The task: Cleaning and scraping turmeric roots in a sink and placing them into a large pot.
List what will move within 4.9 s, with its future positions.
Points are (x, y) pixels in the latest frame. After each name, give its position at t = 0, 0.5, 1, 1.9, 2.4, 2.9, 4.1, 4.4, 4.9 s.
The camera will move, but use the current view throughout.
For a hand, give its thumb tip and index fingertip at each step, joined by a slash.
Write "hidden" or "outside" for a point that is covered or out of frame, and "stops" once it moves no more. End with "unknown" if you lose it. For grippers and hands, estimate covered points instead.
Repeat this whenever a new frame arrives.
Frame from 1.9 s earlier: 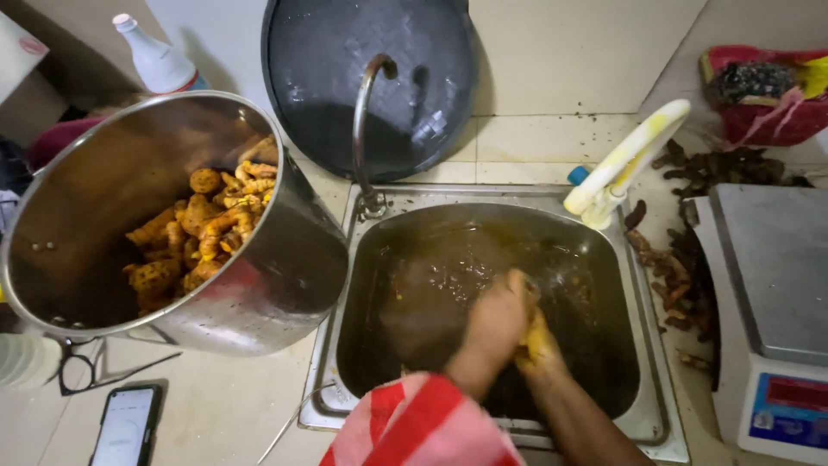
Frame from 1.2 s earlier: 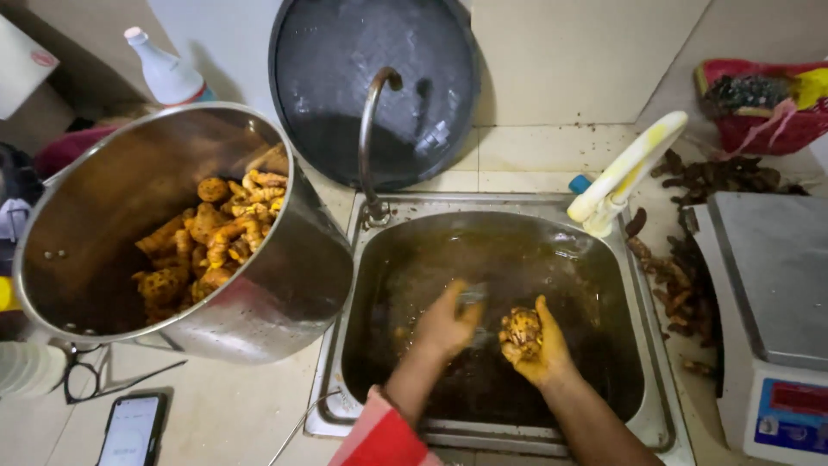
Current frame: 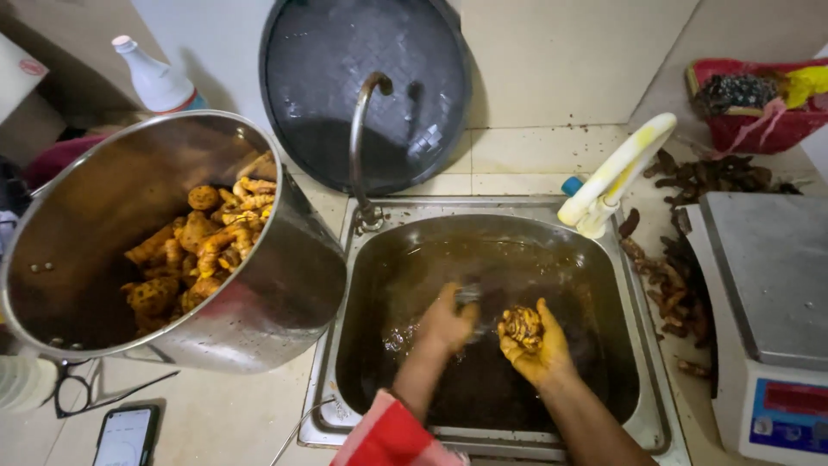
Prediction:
knobbly turmeric root: (521, 328) (521, 340) (523, 326) (521, 336) (514, 328) (517, 328) (521, 332) (527, 349) (506, 322)
steel wool scrubber: (468, 300) (513, 274) (446, 292) (517, 287) (513, 275) (468, 296) (502, 299) (536, 296) hidden
left hand: (473, 307)/(463, 289) (518, 281)/(501, 278) (454, 303)/(430, 285) (525, 291)/(511, 284) (514, 287)/(500, 274) (476, 306)/(455, 282) (512, 311)/(494, 284) (538, 311)/(525, 292) (444, 333)/(430, 317)
right hand: (540, 299)/(517, 309) (525, 305)/(515, 313) (534, 303)/(519, 303) (530, 306)/(513, 317) (522, 309)/(512, 303) (535, 300)/(515, 306) (526, 299)/(513, 307) (522, 306)/(508, 312) (521, 305)/(500, 301)

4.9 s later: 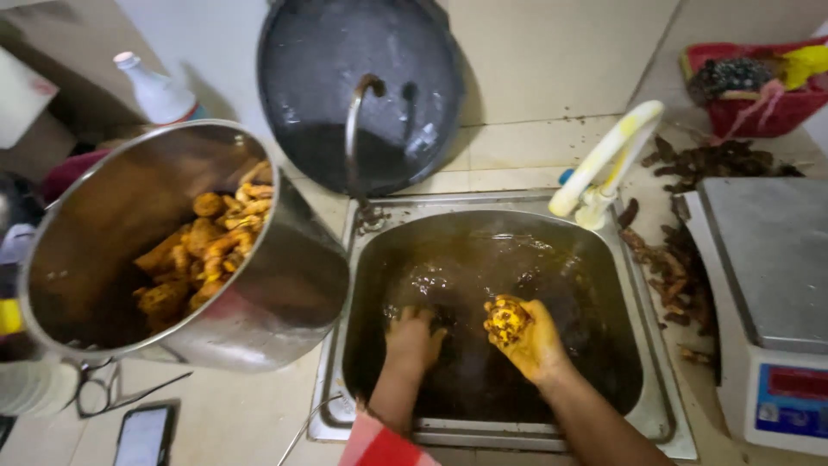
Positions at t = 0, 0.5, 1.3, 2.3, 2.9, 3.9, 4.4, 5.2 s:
knobbly turmeric root: (506, 320) (503, 316) (490, 339) (508, 357) (518, 343) (510, 331) (499, 323) (500, 337)
thin bent metal wire: (305, 426) outside hidden hidden hidden hidden hidden (340, 443)
left hand: (446, 332)/(431, 317) (345, 381)/(329, 371) (475, 344)/(477, 322) (486, 334)/(501, 332) (497, 341)/(500, 332) (505, 339)/(497, 327) (425, 324)/(426, 319) (455, 328)/(454, 322)
right hand: (520, 302)/(500, 299) (517, 309)/(502, 297) (489, 348)/(475, 308) (526, 352)/(492, 323) (533, 334)/(499, 307) (516, 331)/(500, 306) (485, 343)/(491, 294) (511, 310)/(492, 318)

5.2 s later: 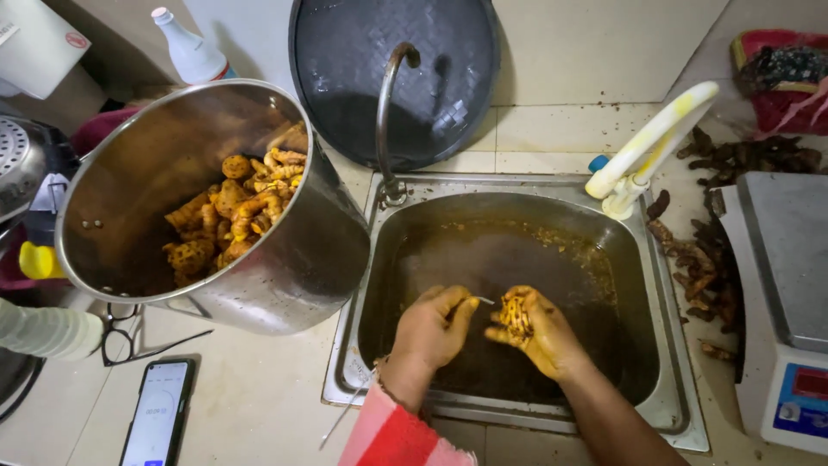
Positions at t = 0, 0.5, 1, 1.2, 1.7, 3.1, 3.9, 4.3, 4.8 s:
knobbly turmeric root: (516, 317) (547, 293) (546, 293) (546, 297) (543, 296) (532, 303) (529, 314) (531, 320) (512, 319)
steel wool scrubber: hidden hidden hidden hidden (470, 287) (455, 287) (521, 267) (525, 289) (530, 299)
thin bent metal wire: (352, 405) (254, 382) (265, 380) stops
left hand: (474, 303)/(473, 298) (349, 339)/(349, 331) (501, 346)/(509, 296) (487, 316)/(497, 300) (482, 296)/(459, 266) (449, 315)/(445, 275) (531, 278)/(506, 267) (533, 296)/(510, 279) (483, 288)/(465, 269)
right hand: (530, 291)/(509, 298) (560, 275)/(541, 270) (564, 284)/(551, 275) (564, 283)/(554, 281) (559, 276)/(536, 275) (545, 288)/(526, 280) (537, 290)/(523, 292) (534, 298)/(522, 307) (521, 291)/(503, 303)

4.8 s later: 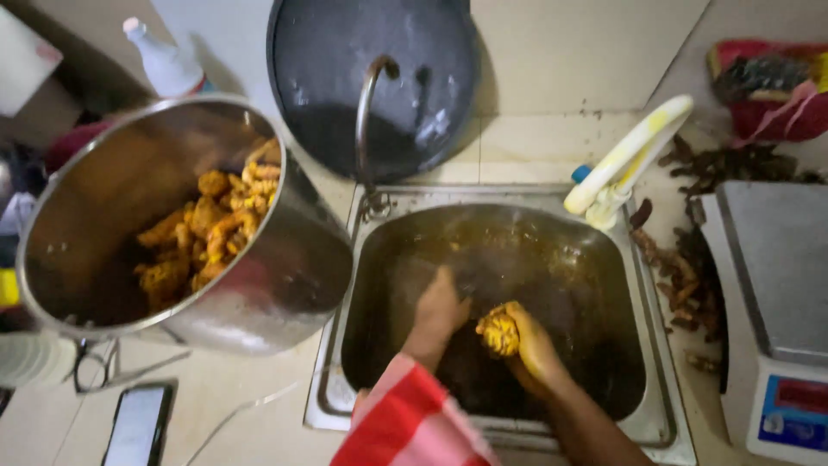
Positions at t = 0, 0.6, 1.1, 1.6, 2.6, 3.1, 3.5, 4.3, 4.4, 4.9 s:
knobbly turmeric root: (499, 331) (529, 337) (514, 319) (526, 317) (536, 336) (525, 315) (525, 316) (526, 317) (528, 319) (532, 321)
steel wool scrubber: (516, 312) (522, 325) (454, 280) (509, 309) (538, 298) (540, 313) (541, 326) (467, 293) (501, 298) (514, 304)
left hand: (470, 301)/(451, 282) (526, 341)/(505, 307) (462, 286)/(441, 275) (515, 317)/(505, 284) (543, 309)/(522, 288) (431, 311)/(430, 289) (550, 332)/(532, 308) (484, 297)/(467, 285) (521, 310)/(501, 287) (464, 293)/(462, 274)
right hand: (508, 303)/(490, 315) (520, 307)/(509, 305) (524, 298)/(523, 289) (527, 287)/(517, 293) (527, 294)/(508, 301) (542, 288)/(522, 297) (530, 293)/(515, 297) (536, 294)/(527, 299) (534, 293)/(528, 299) (535, 302)/(531, 298)

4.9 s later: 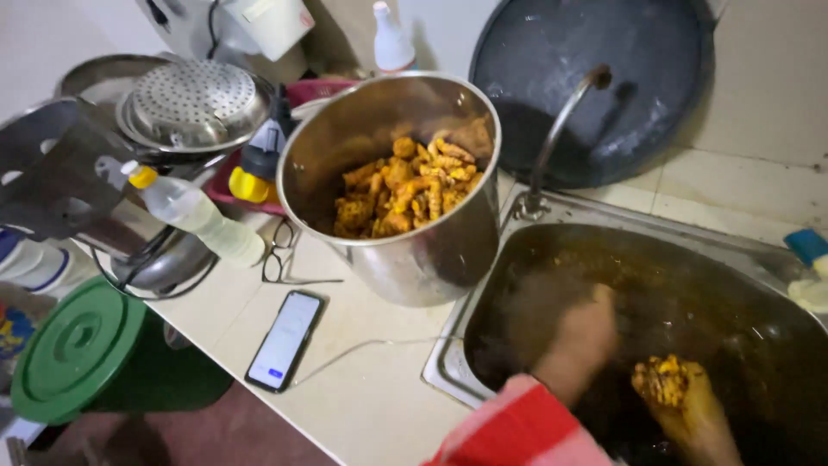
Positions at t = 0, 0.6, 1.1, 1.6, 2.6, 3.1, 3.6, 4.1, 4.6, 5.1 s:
knobbly turmeric root: (664, 382) (664, 384) (665, 385) (673, 378) (696, 402) (732, 395) (708, 390) (710, 388) (703, 393) (740, 394)
steel wool scrubber: (663, 356) (682, 371) hidden hidden hidden hidden hidden hidden hidden hidden
thin bent metal wire: (375, 342) (375, 342) (375, 342) (375, 342) (471, 375) (551, 404) hidden hidden hidden hidden
left hand: (599, 323)/(603, 303) (697, 396)/(654, 351) (569, 329)/(577, 304) (489, 333)/(483, 308) (663, 400)/(692, 379) (683, 380)/(680, 386) (672, 369)/(700, 362) (677, 385)/(671, 383) (667, 378)/(696, 384) (689, 395)/(722, 381)
right hand: (674, 364)/(671, 357) (644, 410)/(661, 362) (706, 359)/(673, 362) (732, 358)/(677, 356) (670, 409)/(695, 385) (703, 388)/(747, 385) (709, 404)/(723, 367) (686, 390)/(704, 373) (682, 393)/(706, 381) (711, 407)/(743, 376)

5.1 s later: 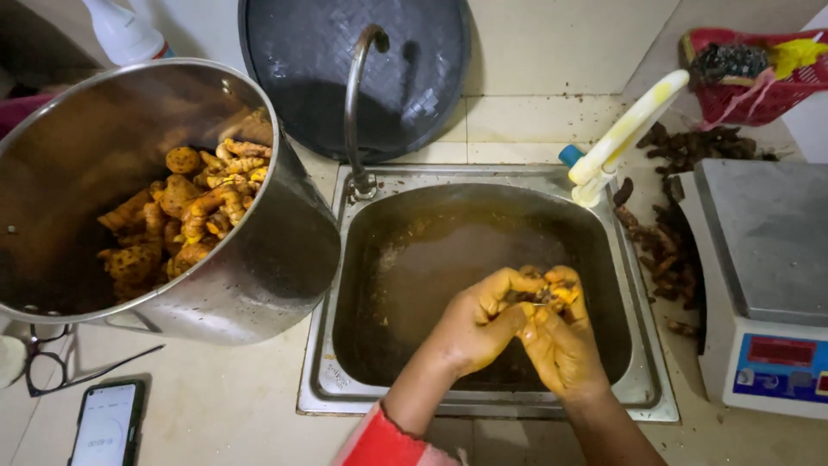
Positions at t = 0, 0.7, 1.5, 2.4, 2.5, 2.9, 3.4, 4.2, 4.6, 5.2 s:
knobbly turmeric root: (552, 293) (555, 296) (540, 284) (519, 302) (524, 303) (516, 303) (522, 306) (528, 308) (520, 302) (520, 305)
left hand: (521, 310)/(538, 288) (527, 299)/(531, 303) (457, 264)/(451, 255) (495, 312)/(507, 293) (494, 317)/(510, 298) (487, 310)/(496, 308) (494, 302)/(493, 309) (501, 318)/(492, 312) (476, 305)/(481, 303) (484, 316)/(499, 306)
right hand: (538, 313)/(551, 277) (536, 306)/(559, 293) (558, 290)/(549, 262) (505, 319)/(511, 285) (506, 320)/(513, 289) (496, 315)/(508, 288) (533, 319)/(525, 283) (511, 318)/(530, 304) (535, 308)/(524, 283) (510, 328)/(512, 283)

